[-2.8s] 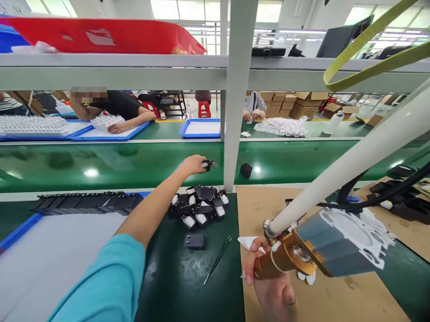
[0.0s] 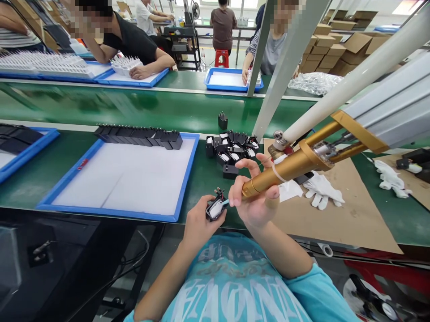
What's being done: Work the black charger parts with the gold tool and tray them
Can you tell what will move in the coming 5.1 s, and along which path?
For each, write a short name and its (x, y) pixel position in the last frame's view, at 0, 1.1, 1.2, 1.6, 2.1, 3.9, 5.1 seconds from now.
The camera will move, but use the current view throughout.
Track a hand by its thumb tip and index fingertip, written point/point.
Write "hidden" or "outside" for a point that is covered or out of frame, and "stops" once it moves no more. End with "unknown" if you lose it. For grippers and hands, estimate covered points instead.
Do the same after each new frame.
gold dispensing tool: (296, 164) (305, 161) (307, 162) (309, 163) (311, 164) (319, 167) (304, 162)
black charger: (216, 207) (216, 194) (216, 195) (215, 194) (216, 196) (152, 160) (152, 160)
black charger: (222, 121) (222, 121) (222, 121) (222, 121) (222, 121) (172, 98) (223, 202)
left hand: (223, 209)/(217, 201) (225, 196)/(225, 183) (223, 194)/(225, 186) (215, 196)/(219, 179) (221, 196)/(222, 189) (174, 102)/(165, 98) (212, 198)/(214, 193)
right hand: (277, 185)/(260, 159) (298, 180)/(276, 176) (299, 180)/(278, 176) (303, 180)/(283, 168) (307, 180)/(286, 169) (311, 190)/(294, 162) (285, 180)/(278, 164)

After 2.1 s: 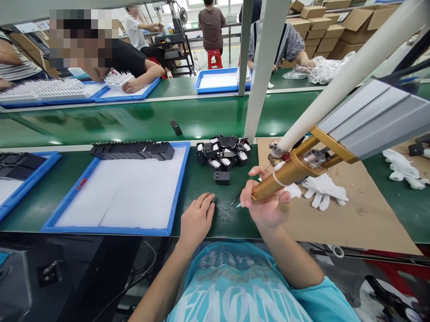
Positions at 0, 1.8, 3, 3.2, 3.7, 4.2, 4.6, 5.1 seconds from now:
gold dispensing tool: (293, 171) (306, 171) (282, 172) (277, 171) (278, 175) (269, 174) (264, 178) (276, 173)
black charger: (209, 205) (145, 173) stops
black charger: (175, 127) (156, 112) (204, 217) (204, 218) (200, 225) (201, 219) (202, 223) (196, 214)
left hand: (214, 205)/(216, 197) (161, 112)/(152, 109) (204, 208)/(208, 201) (216, 218)/(212, 205) (217, 222)/(214, 207) (219, 217)/(215, 206) (223, 218)/(219, 206) (211, 210)/(208, 196)
right hand: (289, 190)/(269, 177) (297, 199)/(281, 166) (264, 192)/(257, 174) (259, 191)/(248, 170) (258, 195)/(245, 183) (254, 198)/(237, 172) (248, 203)/(229, 184) (267, 193)/(251, 168)

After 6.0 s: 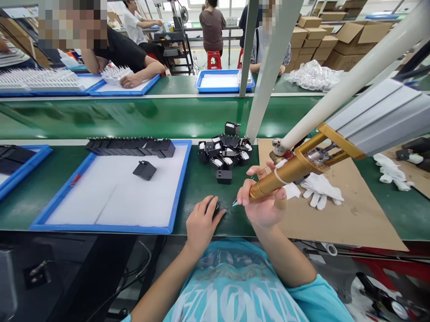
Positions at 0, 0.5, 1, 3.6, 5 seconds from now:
gold dispensing tool: (293, 169) (297, 168) (297, 169) (294, 177) (303, 160)
black charger: (214, 209) (181, 187) (151, 167) hidden hidden
black charger: (232, 129) (232, 129) (232, 129) (232, 129) (207, 214)
left hand: (220, 207)/(218, 198) (218, 208)/(218, 198) (159, 172)/(156, 160) (127, 133)/(119, 114) (212, 220)/(215, 189)
right hand: (283, 186)/(266, 178) (285, 187)/(270, 174) (297, 191)/(272, 169) (301, 179)/(296, 168) (291, 180)/(279, 164)

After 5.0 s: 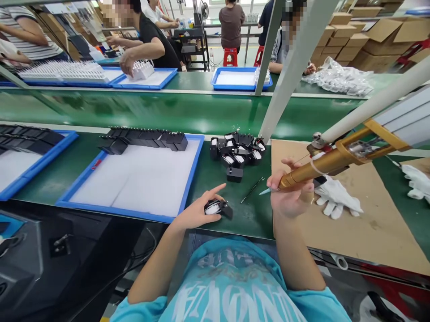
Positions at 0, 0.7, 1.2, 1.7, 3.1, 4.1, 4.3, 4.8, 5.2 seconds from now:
gold dispensing tool: (326, 164) (328, 163) (329, 163) (319, 163) (294, 165) (308, 165) (312, 167) (318, 168) (320, 168)
black charger: (218, 208) (219, 206) (214, 203) (213, 206) (222, 207) (215, 195) (214, 194) (215, 199) (219, 200)
left hand: (220, 216)/(224, 186) (223, 211)/(225, 202) (221, 212)/(216, 191) (218, 212)/(215, 197) (230, 208)/(226, 196) (221, 194)/(222, 186) (215, 195)/(219, 190) (219, 199)/(221, 190) (220, 201)/(220, 193)
right hand: (310, 184)/(297, 166) (308, 183)/(296, 166) (307, 182)/(296, 167) (298, 182)/(286, 160) (276, 187)/(254, 166) (294, 184)/(272, 164) (299, 186)/(277, 164) (306, 186)/(286, 165) (308, 185)/(288, 166)

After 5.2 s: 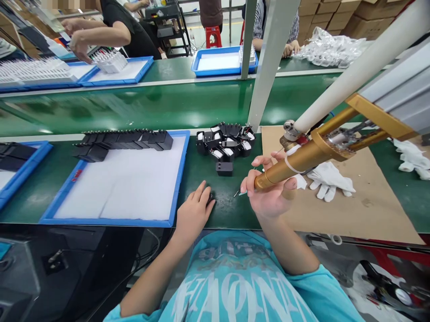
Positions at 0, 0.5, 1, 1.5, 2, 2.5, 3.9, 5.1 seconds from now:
gold dispensing tool: (308, 157) (319, 151) (327, 153) (327, 160) (323, 153) (309, 156) (282, 156) (295, 155)
black charger: (210, 198) (150, 175) (140, 172) stops
black charger: (265, 109) (265, 109) (265, 109) (239, 75) (199, 201) (203, 200) (208, 207) (205, 203)
left hand: (213, 198)/(212, 190) (154, 175)/(149, 164) (213, 120)/(202, 106) (223, 109)/(216, 96) (196, 211)/(209, 189) (200, 198)/(204, 191) (221, 206)/(217, 192) (211, 199)/(217, 183)
right hand: (296, 177)/(274, 157) (305, 173)/(289, 154) (311, 180)/(294, 163) (312, 184)/(282, 169) (303, 178)/(297, 157) (287, 178)/(278, 152) (262, 184)/(241, 157) (287, 177)/(266, 156)

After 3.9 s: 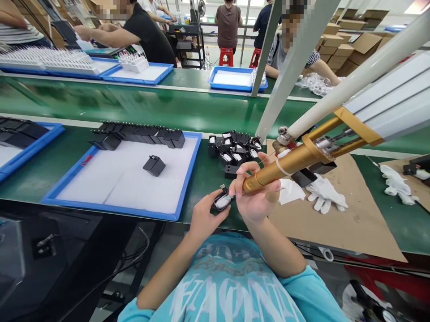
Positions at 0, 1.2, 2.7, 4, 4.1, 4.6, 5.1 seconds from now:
gold dispensing tool: (297, 159) (313, 159) (320, 157) (325, 138) (325, 138) (318, 138) (328, 137)
black charger: (221, 201) (217, 198) (207, 195) (213, 186) stops
black charger: hidden (287, 124) (287, 124) (287, 124) (241, 109) (206, 126) (204, 145)
left hand: (227, 205)/(224, 192) (217, 198)/(225, 184) (201, 183)/(209, 174) (218, 127)/(222, 114) (223, 122)/(227, 113) (204, 134)/(198, 129) (210, 185)/(213, 168)
right hand: (279, 179)/(260, 158) (297, 178)/(279, 160) (304, 177)/(291, 161) (284, 164)/(302, 148) (283, 164)/(302, 149) (277, 165)/(299, 150) (287, 163)/(310, 151)

